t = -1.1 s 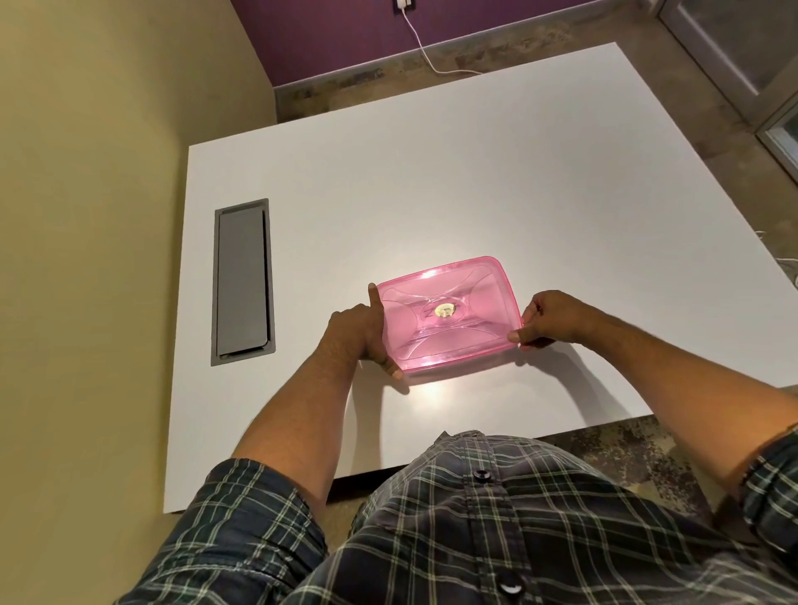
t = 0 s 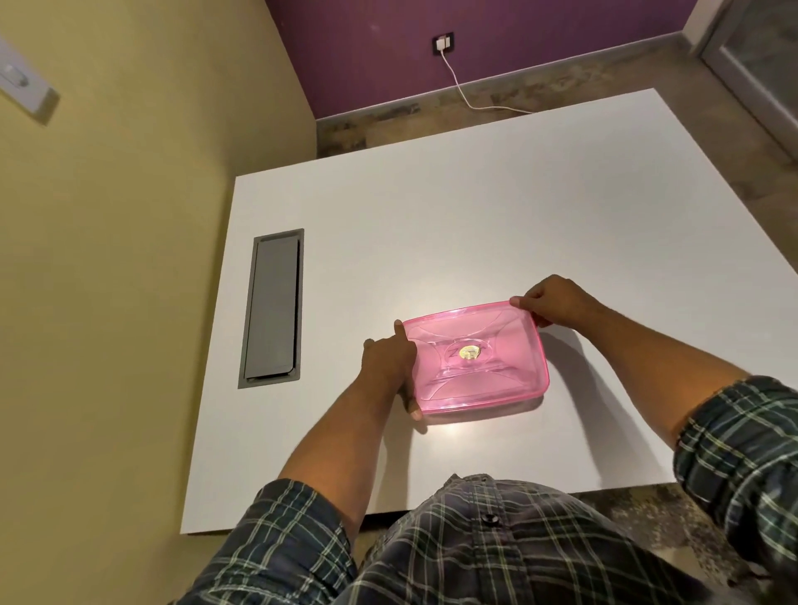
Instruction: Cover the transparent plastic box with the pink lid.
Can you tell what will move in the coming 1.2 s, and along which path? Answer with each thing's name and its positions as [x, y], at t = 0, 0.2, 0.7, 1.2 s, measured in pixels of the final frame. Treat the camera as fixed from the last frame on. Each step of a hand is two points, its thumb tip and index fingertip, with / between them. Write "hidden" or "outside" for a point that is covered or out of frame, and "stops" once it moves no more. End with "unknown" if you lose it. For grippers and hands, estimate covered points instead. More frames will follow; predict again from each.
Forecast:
left hand: [401, 392]/[391, 323] [401, 389]/[390, 324] [416, 409]/[391, 319] [418, 324]/[405, 344]

